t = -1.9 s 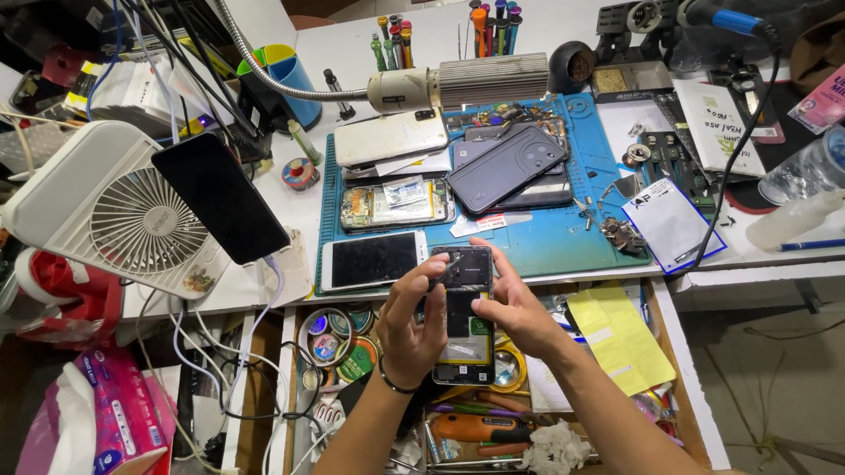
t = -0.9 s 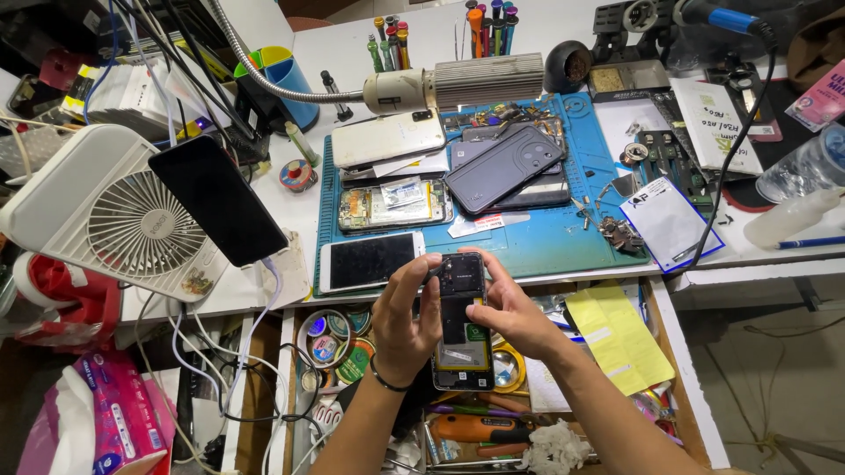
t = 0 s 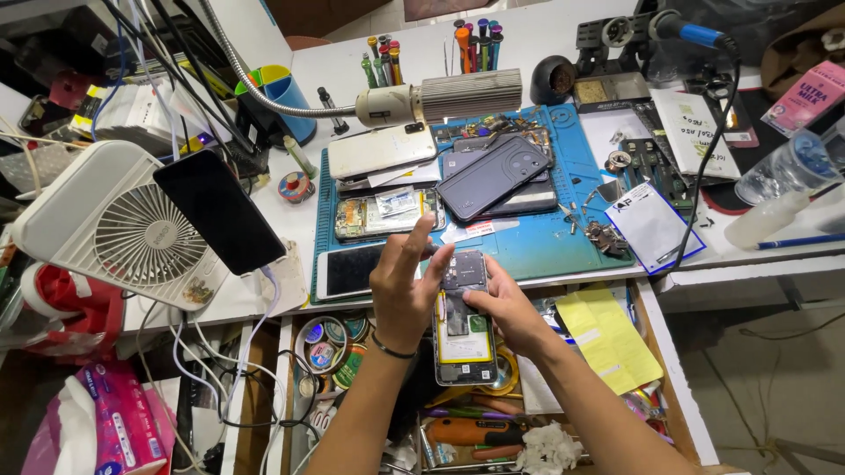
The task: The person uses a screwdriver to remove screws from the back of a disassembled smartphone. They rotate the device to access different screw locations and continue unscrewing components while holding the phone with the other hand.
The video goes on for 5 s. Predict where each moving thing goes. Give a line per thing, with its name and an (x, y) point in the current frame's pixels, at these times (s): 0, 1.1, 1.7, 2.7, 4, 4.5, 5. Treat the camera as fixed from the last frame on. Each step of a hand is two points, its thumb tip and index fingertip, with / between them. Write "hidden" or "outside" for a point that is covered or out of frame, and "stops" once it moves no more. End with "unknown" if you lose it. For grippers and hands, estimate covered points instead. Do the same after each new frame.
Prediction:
dark precision screwdriver: (428, 251) (455, 228) (441, 220) (444, 219) (449, 223) (428, 188) (438, 186)
left hand: (448, 252)/(427, 217) (461, 238)/(470, 206) (465, 223)/(442, 196) (464, 223)/(446, 193) (456, 238)/(459, 200) (435, 196)/(430, 170) (441, 195)/(439, 168)

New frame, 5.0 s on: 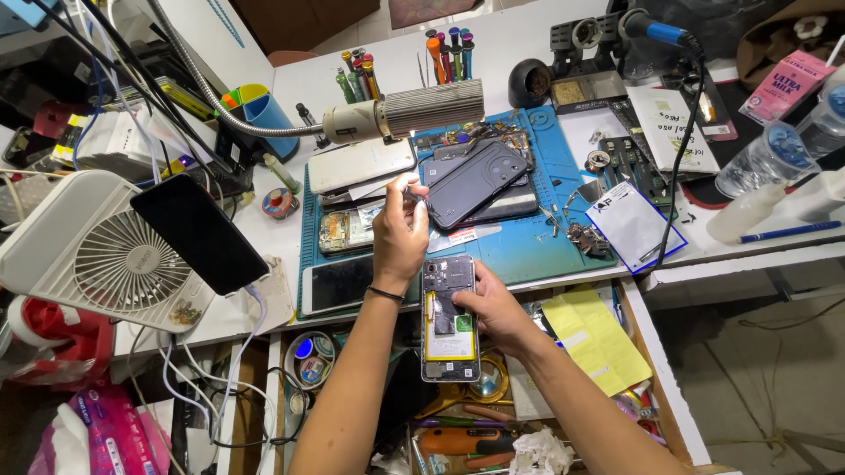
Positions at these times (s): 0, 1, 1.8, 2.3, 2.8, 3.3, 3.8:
opened smartphone with exposed yellow-edged battery: (449, 318) (451, 319) (450, 318) (451, 319) (451, 319) (451, 318) (456, 299)
dark precision screwdriver: (415, 197) (429, 210) hidden hidden hidden (434, 203) (403, 278)
left hand: (418, 205)/(414, 179) (426, 221)/(440, 195) (430, 228)/(445, 198) (435, 224)/(452, 198) (430, 226)/(441, 187) (418, 220)/(441, 175) (410, 288)/(381, 254)
right hand: (451, 307)/(448, 266) (451, 306)/(449, 265) (452, 305)/(449, 265) (451, 304)/(449, 265) (452, 304)/(450, 265) (452, 306)/(452, 260) (462, 285)/(447, 264)

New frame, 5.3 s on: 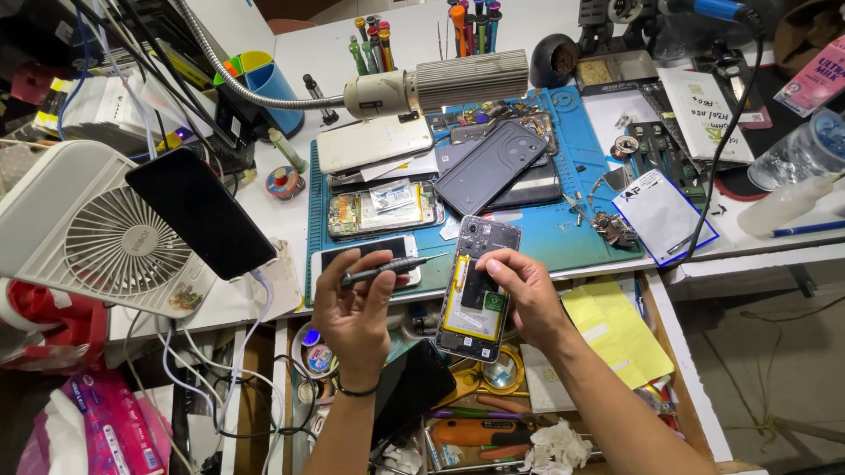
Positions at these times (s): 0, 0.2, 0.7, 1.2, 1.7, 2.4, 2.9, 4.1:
opened smartphone with exposed yellow-edged battery: (478, 289) (476, 290) (476, 293) (477, 293) (477, 293) (474, 297) (472, 298) (468, 306)
dark precision screwdriver: (387, 269) (413, 283) (444, 294) (446, 291) (446, 290) (432, 284) (410, 285) (390, 279)
left hand: (387, 274)/(354, 249) (421, 297)/(393, 274) (449, 309)/(425, 291) (450, 306)/(427, 287) (451, 304)/(429, 281) (435, 294)/(409, 252) (413, 292)/(378, 256) (388, 288)/(336, 262)
right hand: (488, 261)/(480, 263) (486, 269)/(480, 274) (488, 262)/(487, 281) (489, 262)/(487, 280) (487, 263)/(484, 280) (480, 265)/(475, 284) (500, 268)/(474, 229) (488, 309)/(509, 223)

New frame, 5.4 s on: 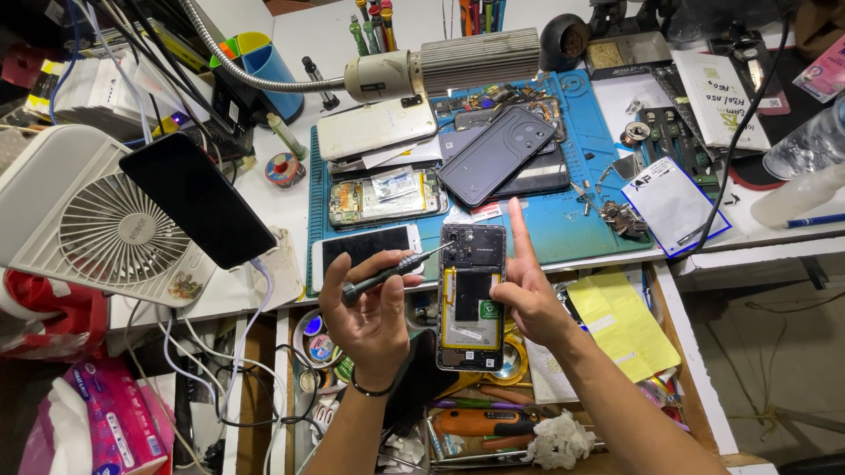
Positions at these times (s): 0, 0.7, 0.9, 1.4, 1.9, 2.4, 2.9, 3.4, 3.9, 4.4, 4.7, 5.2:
opened smartphone with exposed yellow-edged battery: (471, 297) (469, 286) (461, 290) (462, 297) (492, 256) (525, 233) (524, 234) (520, 235) (509, 246) (510, 250) stops
dark precision screwdriver: (395, 270) (401, 286) (399, 285) (373, 282) (367, 267) (431, 272) (437, 277) (451, 280) (439, 277) (427, 267) stops
left hand: (396, 279)/(341, 254) (404, 301)/(353, 285) (401, 300)/(349, 282) (376, 293)/(317, 276) (369, 275)/(311, 257) (441, 281)/(432, 247) (446, 283)/(446, 248) (456, 291)/(463, 260) (470, 297)/(457, 257) (442, 277)/(419, 251) (451, 284)/(423, 253) (446, 275)/(433, 249)
right hand: (492, 299)/(515, 214) (485, 282)/(485, 237) (474, 287)/(465, 251) (467, 301)/(430, 285) (493, 256)/(477, 251) (509, 247)/(509, 234) (508, 244)/(506, 231) (503, 248)/(501, 239) (494, 259)/(490, 251) (494, 260)/(491, 253) (496, 260)/(494, 253) (500, 259)/(498, 253)

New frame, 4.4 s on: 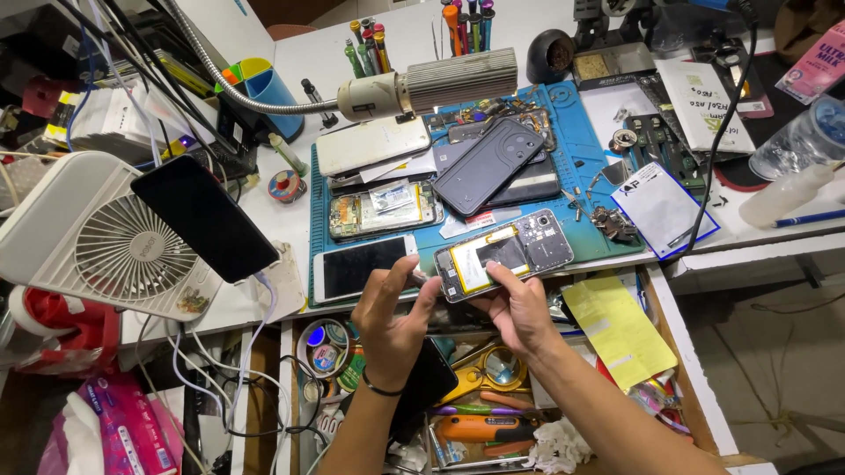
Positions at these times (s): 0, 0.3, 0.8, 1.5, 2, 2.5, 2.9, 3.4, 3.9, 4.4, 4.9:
opened smartphone with exposed yellow-edged battery: (504, 256) (506, 256) (510, 254) (514, 252) (514, 251) (523, 246) (526, 246) (516, 250) (517, 249) (519, 249) (524, 247)
dark precision screwdriver: (421, 274) (424, 280) (427, 277) (436, 286) (426, 280) (444, 282) (444, 278) (433, 279) (433, 281) (442, 281) (443, 278)
left hand: (437, 284)/(413, 259) (446, 291)/(417, 261) (440, 282)/(426, 257) (443, 292)/(450, 268) (445, 286)/(422, 261) (448, 290)/(449, 270) (446, 285)/(445, 263) (444, 285)/(433, 264) (446, 287)/(429, 265) (447, 286)/(450, 265) (445, 286)/(441, 266)
right hand: (490, 266)/(486, 260) (492, 266)/(490, 260) (495, 265)/(494, 260) (497, 263)/(496, 258) (500, 263)/(499, 256) (506, 255)/(505, 253) (506, 252)/(503, 250) (498, 260)/(492, 257) (497, 255)/(490, 254) (504, 255)/(499, 248) (510, 253)/(502, 247)

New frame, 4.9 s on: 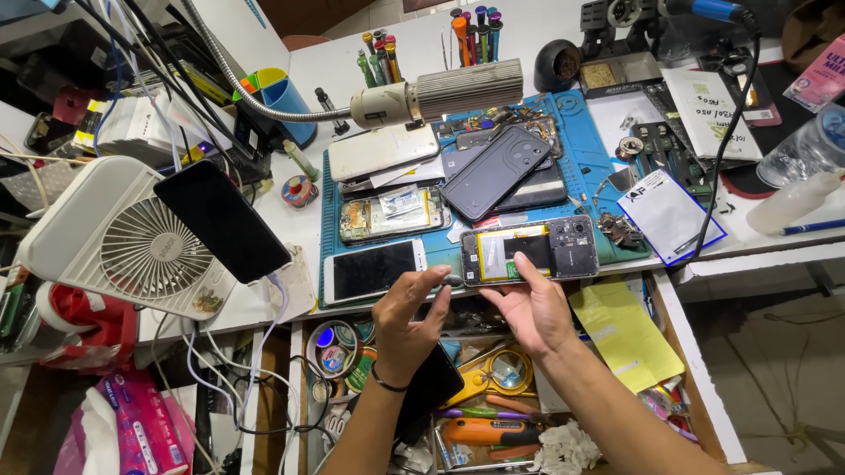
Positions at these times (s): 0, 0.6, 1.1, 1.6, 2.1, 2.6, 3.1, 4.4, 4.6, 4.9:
opened smartphone with exposed yellow-edged battery: (529, 251) (527, 251) (531, 250) (530, 250) (523, 253) (504, 260) (504, 256) (491, 270) stops
dark precision screwdriver: (449, 280) (443, 281) (436, 276) (439, 191) (428, 183) (394, 271) (392, 275) (434, 298) stops
left hand: (451, 288)/(448, 268) (452, 288)/(441, 268) (446, 282)/(431, 256) (444, 200)/(428, 168) (432, 192)/(413, 156) (392, 281)/(349, 256) (394, 285)/(357, 258) (436, 311)/(403, 292) stops
right hand: (516, 256)/(507, 251) (513, 257)/(505, 252) (517, 254)/(508, 250) (516, 251)/(507, 252) (511, 255)/(513, 252) (501, 265)/(565, 220) (499, 269)/(487, 256) (486, 276)/(483, 292) stops

